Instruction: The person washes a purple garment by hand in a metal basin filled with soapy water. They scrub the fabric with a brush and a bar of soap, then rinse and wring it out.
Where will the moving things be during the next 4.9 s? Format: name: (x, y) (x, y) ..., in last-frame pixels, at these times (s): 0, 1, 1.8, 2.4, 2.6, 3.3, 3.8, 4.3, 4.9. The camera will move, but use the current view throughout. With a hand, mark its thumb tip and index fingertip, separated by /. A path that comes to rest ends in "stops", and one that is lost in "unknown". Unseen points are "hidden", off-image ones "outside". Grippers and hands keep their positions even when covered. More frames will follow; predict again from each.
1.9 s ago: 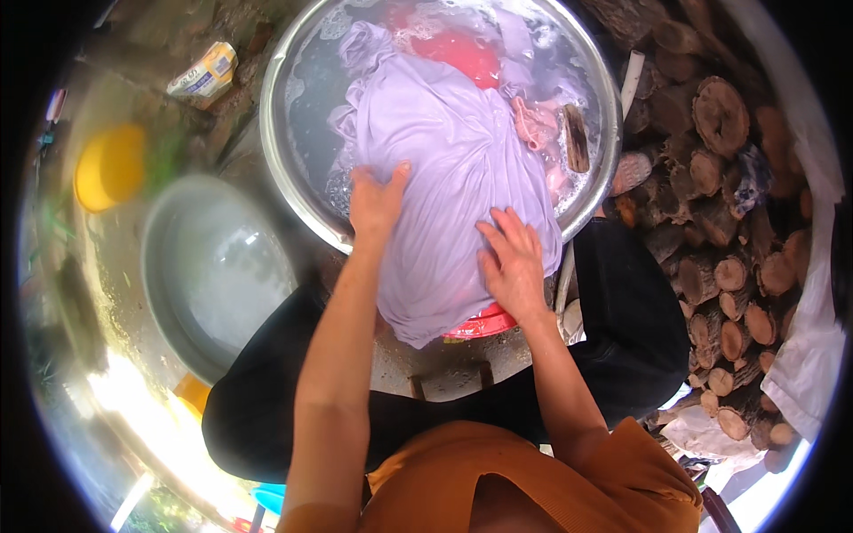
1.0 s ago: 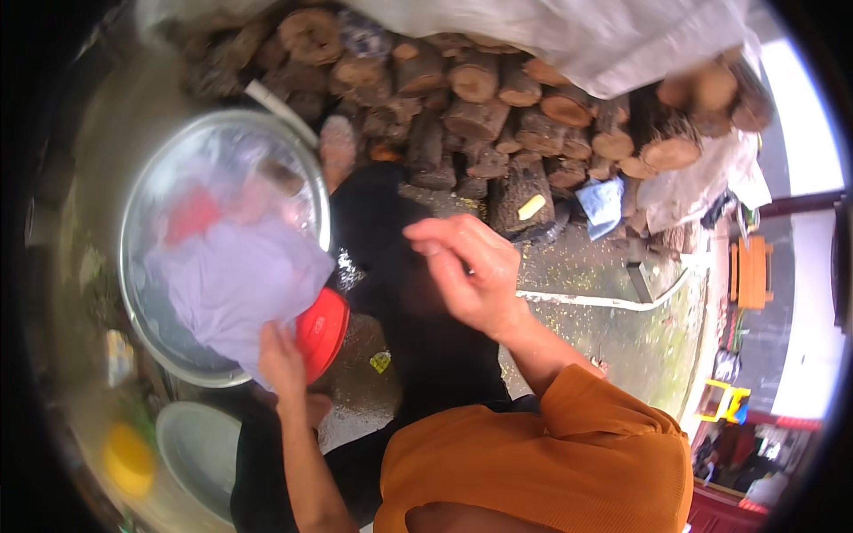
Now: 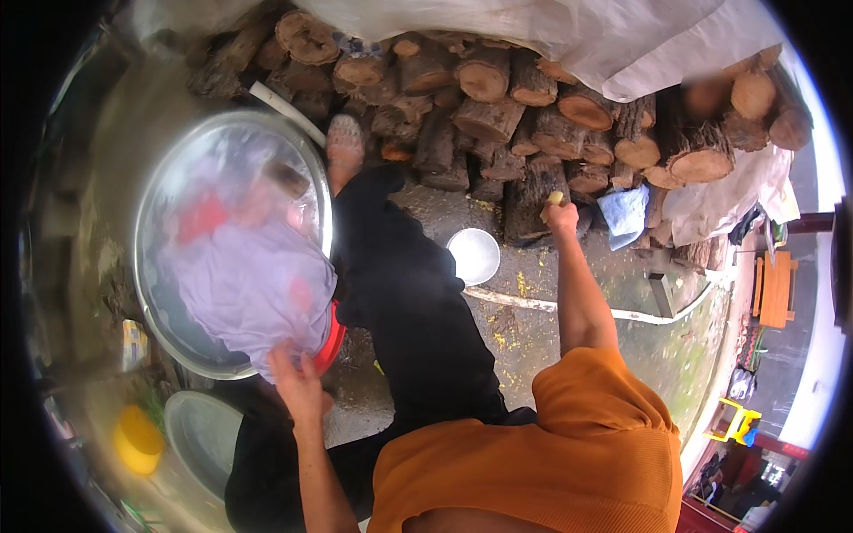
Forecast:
purple garment: (253, 286) (234, 313) (223, 307) (222, 308) (228, 307) (237, 305) (232, 303) (236, 307) (241, 311)
yellow soap bar: (552, 204) (297, 349) (269, 323) (248, 303) (249, 307) (252, 320) (255, 330) (300, 349) (250, 299)
left hand: (297, 358)/(286, 346) (313, 340)/(301, 334) (250, 291)/(244, 279) (268, 293)/(267, 284) (280, 298)/(278, 281) (263, 291)/(254, 284) (282, 313)/(261, 299) (318, 334)/(313, 334) (273, 286)/(267, 275)
right hand: (539, 199)/(547, 203) (308, 292)/(308, 297) (244, 290)/(227, 292) (254, 291)/(235, 303) (268, 299)/(263, 281) (259, 308)/(243, 303) (272, 312)/(259, 291) (245, 292)/(230, 279) (281, 276)/(259, 280)

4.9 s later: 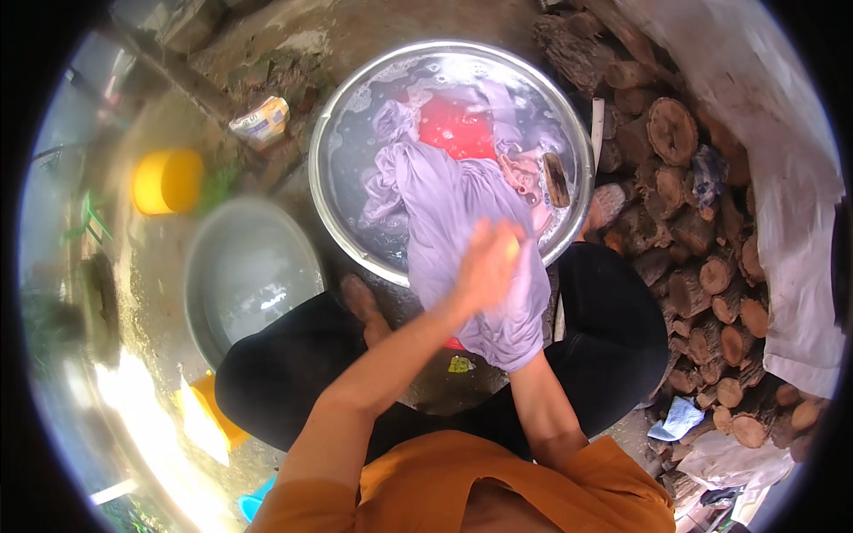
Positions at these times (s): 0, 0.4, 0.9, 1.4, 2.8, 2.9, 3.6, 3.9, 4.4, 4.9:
yellow soap bar: (512, 248) (494, 241) (474, 233) (497, 216) hidden hidden hidden (527, 300) (483, 272) hidden
left hand: (512, 251)/(517, 240) (513, 240)/(517, 224) (492, 233)/(476, 229) (490, 230)/(492, 219) (499, 233)/(500, 230) (504, 238)/(504, 232) (521, 258)/(517, 257) (522, 277)/(526, 263) (493, 269)/(493, 271) (532, 249)/(536, 226)
right hand: (528, 254)/(502, 234) (533, 243)/(487, 232) (543, 227)/(496, 214) (524, 239)/(501, 220) (499, 257)/(508, 245) (498, 257)/(507, 245) (506, 253)/(521, 251) (494, 252)/(512, 254) (490, 251)/(495, 238) (533, 245)/(521, 215)

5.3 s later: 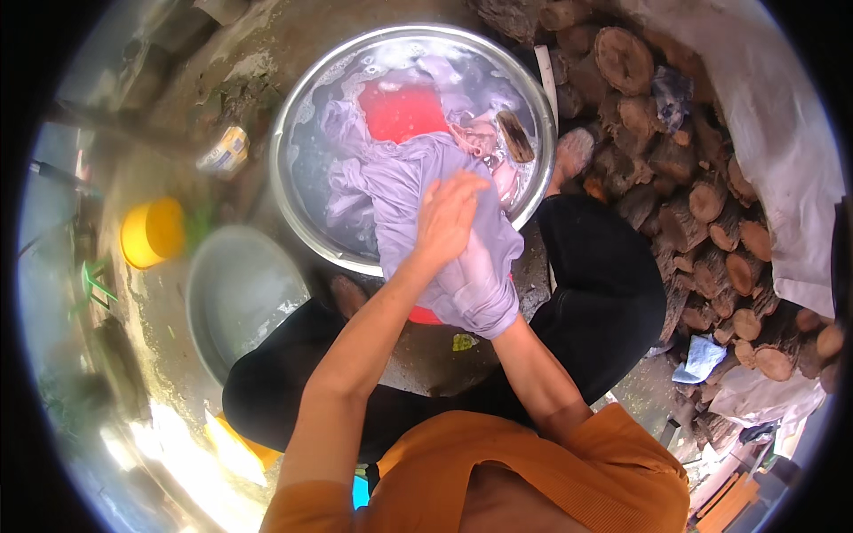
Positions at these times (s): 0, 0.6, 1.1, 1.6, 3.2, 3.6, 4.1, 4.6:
yellow soap bar: hidden hidden hidden (433, 315) hidden (475, 283) (458, 216) (478, 299)
left hand: (474, 199)/(482, 186) (461, 212)/(458, 210) (414, 213)/(408, 221) (457, 326)/(446, 310) (460, 215)/(461, 203) (458, 224)/(455, 204) (471, 231)/(465, 210) (489, 304)/(485, 287)
right hand: (464, 218)/(443, 204) (447, 234)/(436, 228) (454, 227)/(444, 222) (475, 208)/(450, 212) (446, 225)/(464, 208) (443, 241)/(440, 224) (452, 219)/(441, 206) (501, 169)/(475, 167)

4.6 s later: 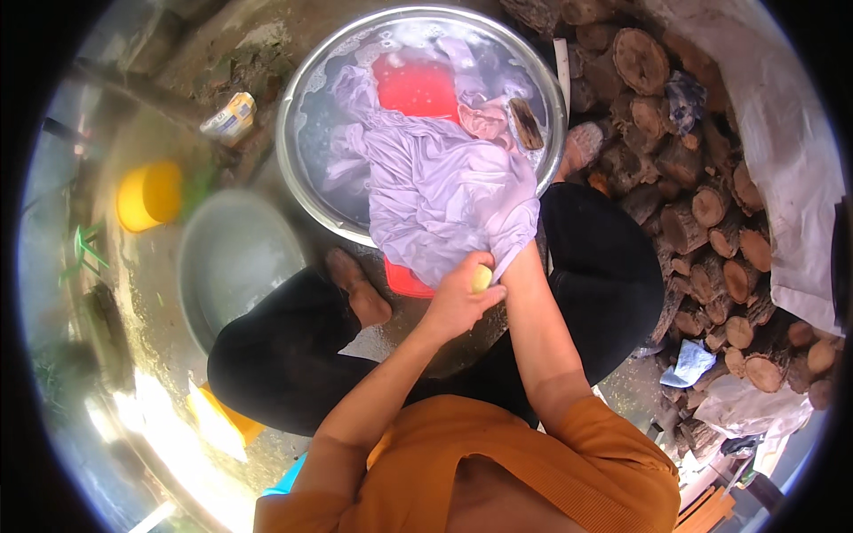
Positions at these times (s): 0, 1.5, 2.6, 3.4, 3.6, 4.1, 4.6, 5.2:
purple garment: (440, 193) (427, 190) (436, 188) (431, 193) (427, 188) (421, 197) (427, 189) (450, 197)
yellow soap bar: (481, 277) (483, 210) hidden (470, 219) (476, 223) (490, 231) (505, 240) (398, 191)
left hand: (492, 283)/(489, 265) (483, 210)/(474, 203) (495, 242)/(482, 254) (483, 221)/(482, 183) (467, 189)/(464, 166) (467, 180)/(465, 166) (502, 224)/(504, 212) (445, 202)/(448, 199)
right hand: (515, 152)/(489, 147) (485, 188)/(464, 181) (488, 181)/(468, 169) (463, 196)/(454, 178) (464, 201)/(454, 181) (458, 208)/(458, 175) (490, 192)/(460, 172) (499, 170)/(478, 156)

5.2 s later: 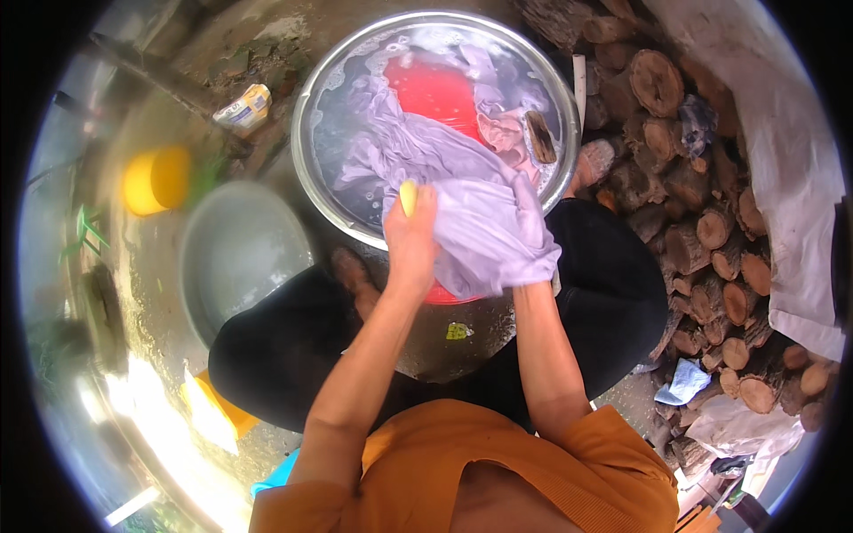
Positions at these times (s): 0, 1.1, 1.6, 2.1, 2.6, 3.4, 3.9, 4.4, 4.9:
purple garment: (460, 207) (432, 199) (437, 201) (424, 198) (440, 205) (441, 210) (421, 207) (424, 207) (432, 202)
yellow soap bar: (408, 197) hidden hidden hidden hidden (413, 270) (439, 277) (462, 284) (481, 289)
left hand: (455, 211)/(457, 208) (494, 213)/(498, 205) (492, 222)/(498, 214) (480, 203)/(486, 189) (425, 167)/(430, 168) (434, 233)/(436, 226) (479, 210)/(481, 207) (483, 209)/(484, 197) (456, 237)/(452, 226)
right hand: (509, 181)/(489, 166) (467, 218)/(477, 207) (488, 213)/(487, 205) (482, 217)/(473, 207) (465, 223)/(468, 213) (481, 212)/(476, 202) (481, 214)/(471, 206) (489, 208)/(478, 205) (478, 209)/(471, 201)

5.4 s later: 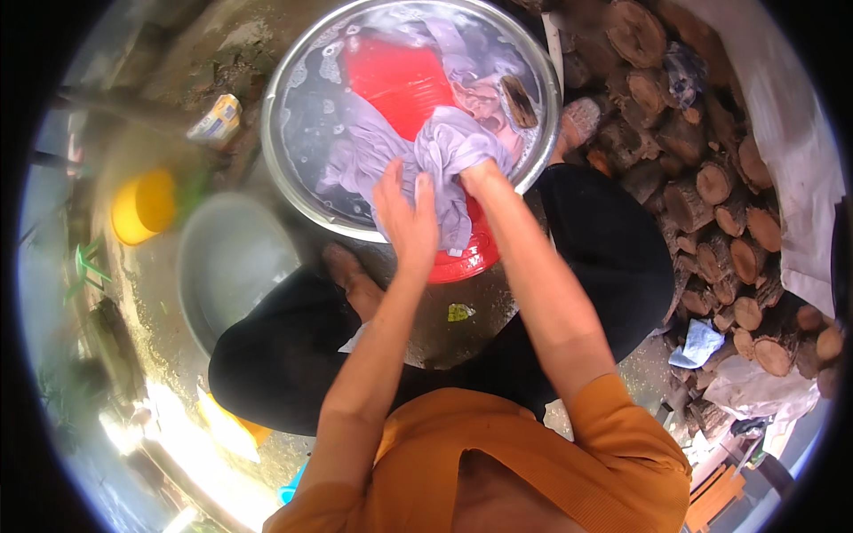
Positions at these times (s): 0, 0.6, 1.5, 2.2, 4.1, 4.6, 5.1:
yellow soap bar: (488, 217) (506, 152) (516, 134) hidden (652, 304) (660, 307) (676, 312)
left hand: (414, 178)/(396, 166) (438, 160)/(429, 174) (391, 144)/(384, 132) (426, 156)/(429, 148) (454, 138)/(450, 133) (391, 161)/(375, 147) (344, 121)/(346, 119)
right hand: (421, 136)/(414, 136) (431, 158)/(423, 157) (526, 140)/(526, 134) (459, 180)/(457, 170) (657, 306)/(658, 310) (721, 258)/(715, 251) (467, 154)/(456, 152)

